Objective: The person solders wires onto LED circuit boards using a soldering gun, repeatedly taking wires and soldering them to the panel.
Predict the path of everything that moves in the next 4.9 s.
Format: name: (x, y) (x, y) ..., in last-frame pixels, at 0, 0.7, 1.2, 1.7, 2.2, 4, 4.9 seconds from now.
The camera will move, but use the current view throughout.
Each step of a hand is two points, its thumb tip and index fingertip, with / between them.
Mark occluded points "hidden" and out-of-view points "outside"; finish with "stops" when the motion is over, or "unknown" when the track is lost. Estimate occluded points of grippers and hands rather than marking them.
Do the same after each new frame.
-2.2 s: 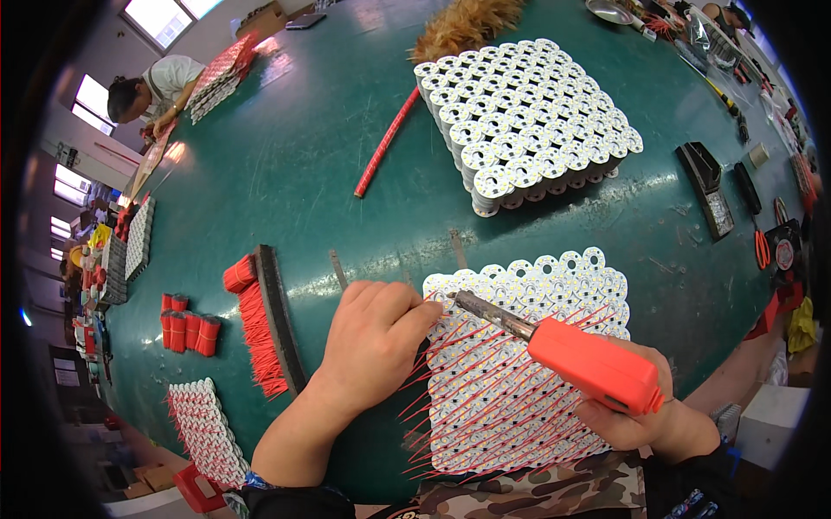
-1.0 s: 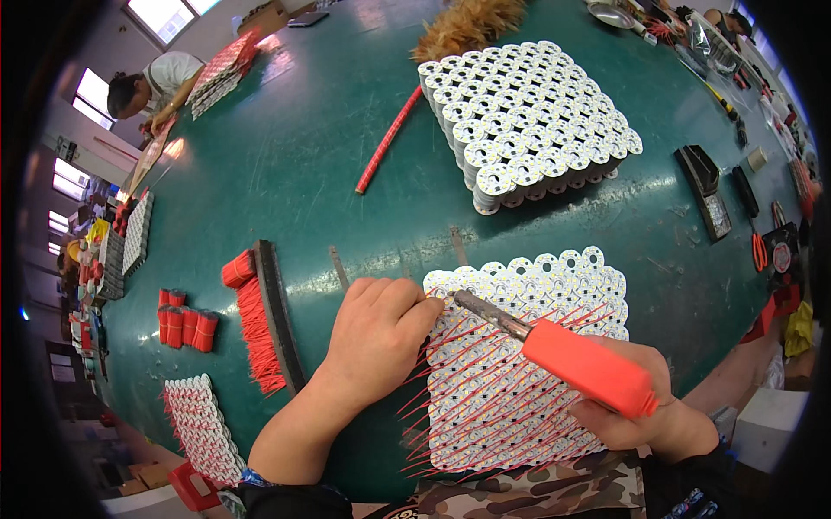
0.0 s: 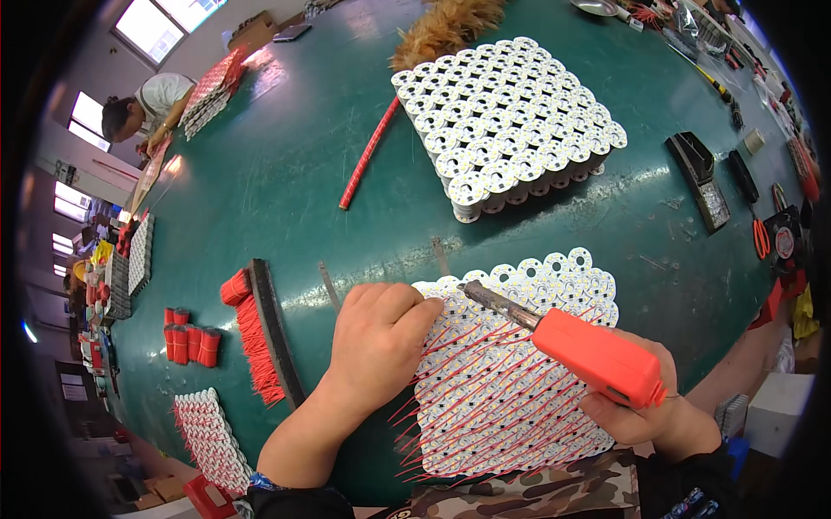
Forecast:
red soldering gun: (586, 352) (569, 359) (563, 363) (580, 357) (571, 357) (634, 355) (670, 344)
right hand: (578, 406)/(581, 341) (561, 410)/(573, 339) (563, 415)/(568, 340) (568, 416)/(572, 348) (565, 410)/(569, 342) (608, 420)/(611, 377) (657, 393)/(666, 346)

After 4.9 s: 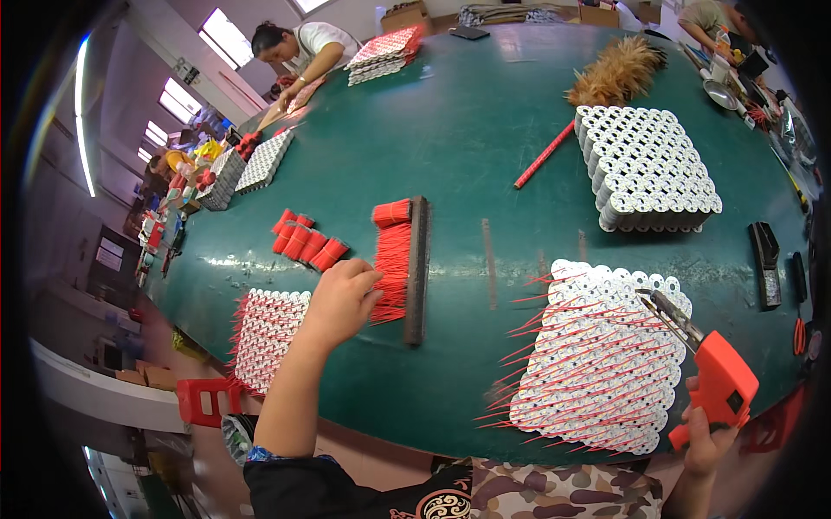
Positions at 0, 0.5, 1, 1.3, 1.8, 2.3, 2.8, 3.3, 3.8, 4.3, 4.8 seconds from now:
red soldering gun: (717, 371) (717, 378) (718, 385) (718, 386) (720, 389) stops
small bunch of red wires: hidden hidden hidden hidden (389, 288) (384, 281) (377, 277) (374, 278) (372, 274) (389, 275) (450, 298)
left hand: (378, 291)/(380, 275) (381, 298)/(382, 291) (375, 298)/(381, 292) (375, 296)/(380, 292) (375, 297)/(380, 285) (372, 294)/(375, 288) (363, 288)/(368, 286) (359, 292)/(364, 288) (361, 288)/(363, 285) (375, 284)/(378, 283) (445, 277)/(442, 274)
right hand: (698, 411)/(713, 374) (695, 419)/(711, 378) (693, 425)/(710, 387) stops

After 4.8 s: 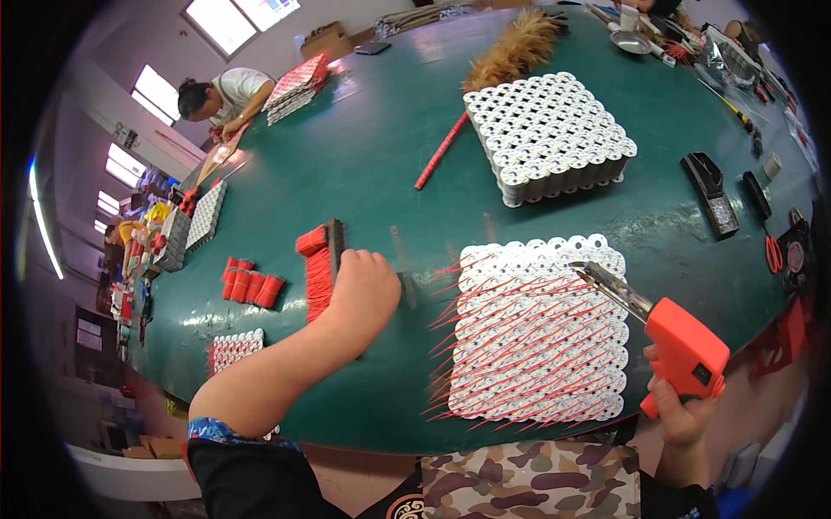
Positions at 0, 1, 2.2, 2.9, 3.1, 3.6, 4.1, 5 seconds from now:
red soldering gun: (679, 340) (598, 260) (585, 281) (587, 297) (585, 305) (660, 261) (622, 306) (616, 314)
small bunch of red wires: (374, 305) (558, 326) (556, 340) (555, 327) (553, 333) (472, 264) (497, 275) (500, 278)
left hand: (371, 287)/(369, 285) (554, 335)/(561, 343) (554, 346)/(563, 347) (548, 330)/(553, 348) (549, 338)/(555, 350) (464, 269)/(469, 263) (476, 287)/(486, 274) (486, 291)/(488, 273)
right hand: (657, 385)/(665, 347) (565, 332)/(587, 270) (563, 341)/(579, 274) (561, 356)/(578, 278) (556, 365)/(569, 291) (637, 326)/(639, 264) (606, 351)/(609, 316) (601, 364)/(599, 323)

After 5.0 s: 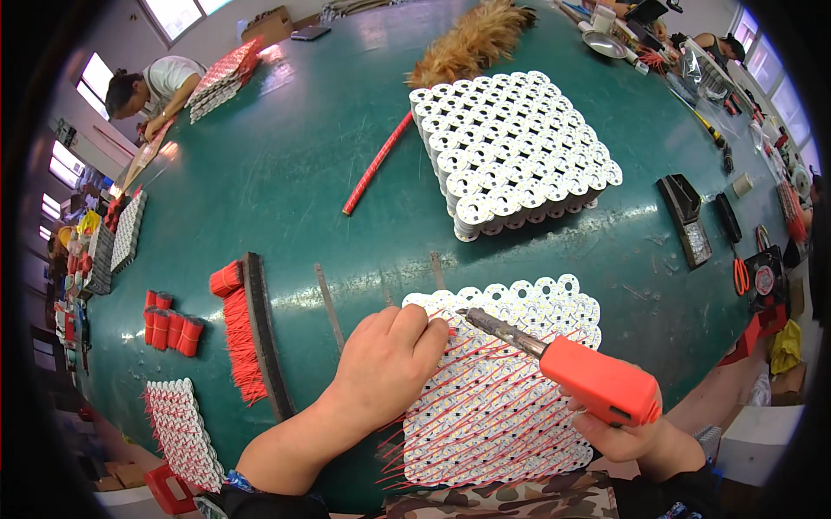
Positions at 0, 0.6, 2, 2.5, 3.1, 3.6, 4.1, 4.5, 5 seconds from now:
red soldering gun: (590, 374) (574, 379) (579, 378) (576, 378) (577, 379) (615, 382) (587, 378) (572, 382) (575, 382)
right hand: (571, 424)/(571, 386) (562, 425)/(567, 376) (566, 421)/(576, 371) (563, 422)/(571, 371) (565, 419)/(572, 371) (583, 428)/(588, 396) (572, 420)/(571, 379) (564, 417)/(571, 370) (564, 421)/(575, 373)

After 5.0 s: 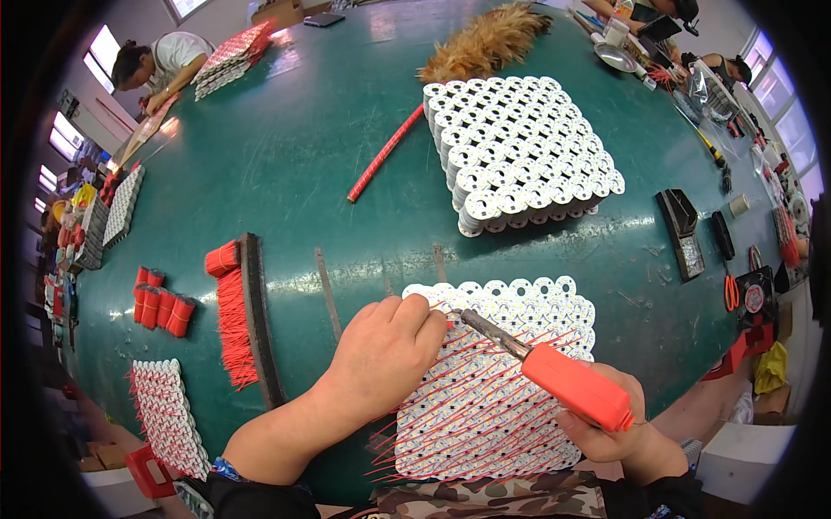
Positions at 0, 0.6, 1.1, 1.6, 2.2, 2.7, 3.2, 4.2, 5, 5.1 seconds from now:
red soldering gun: (569, 381) (569, 381) (638, 371) (633, 344) (627, 357) (597, 362) (581, 369) (581, 377) (596, 377) (596, 377)
small bunch of red wires: (449, 324) (450, 323) (451, 324) (448, 323) (438, 322) (467, 314) (467, 314) (467, 314) (474, 317) (474, 318)
left hand: (426, 340)/(431, 325) (426, 340)/(428, 328) (428, 341)/(428, 329) (425, 340)/(429, 328) (420, 337)/(430, 321) (443, 329)/(452, 312) (447, 326)/(451, 314) (445, 327)/(449, 315) (450, 332)/(460, 317) (452, 333)/(461, 318)
right hand: (556, 419)/(570, 372) (557, 421)/(570, 373) (597, 425)/(601, 378) (612, 408)/(614, 345) (607, 409)/(607, 367) (579, 415)/(586, 363) (568, 412)/(576, 359) (567, 418)/(580, 364) (578, 422)/(585, 373) (575, 422)/(582, 374)

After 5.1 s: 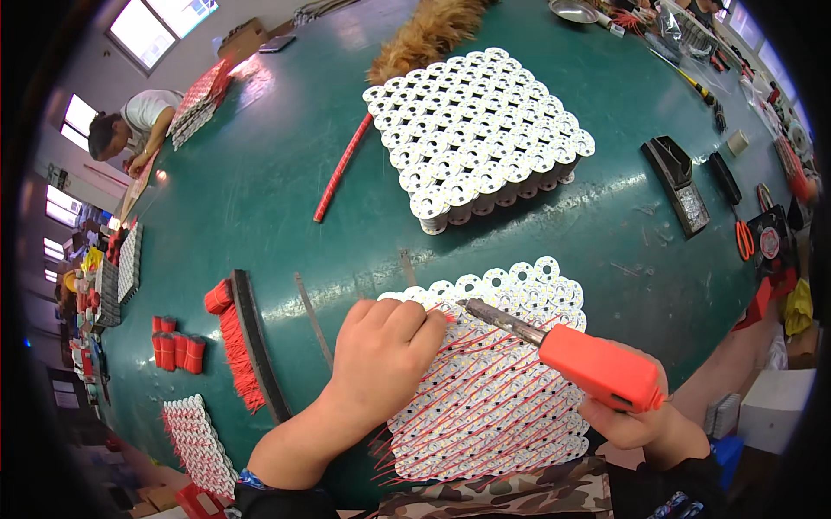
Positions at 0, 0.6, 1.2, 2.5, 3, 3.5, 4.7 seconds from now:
red soldering gun: (592, 363) (579, 370) (583, 370) (593, 376) (642, 337) (610, 355) (591, 363)
small bunch of red wires: (449, 318) (451, 323) (452, 322) (452, 323) (446, 326) (467, 312) (469, 308)
left hand: (430, 336)/(435, 320) (431, 341)/(437, 326) (432, 341)/(437, 326) (431, 341)/(436, 326) (427, 338)/(437, 324) (446, 329)/(456, 312) (448, 326)/(454, 313)
right hand: (575, 413)/(574, 363) (567, 410)/(573, 357) (569, 413)/(576, 360) (575, 417)/(580, 367) (626, 401)/(624, 333) (594, 396)/(606, 344) (584, 402)/(598, 341)

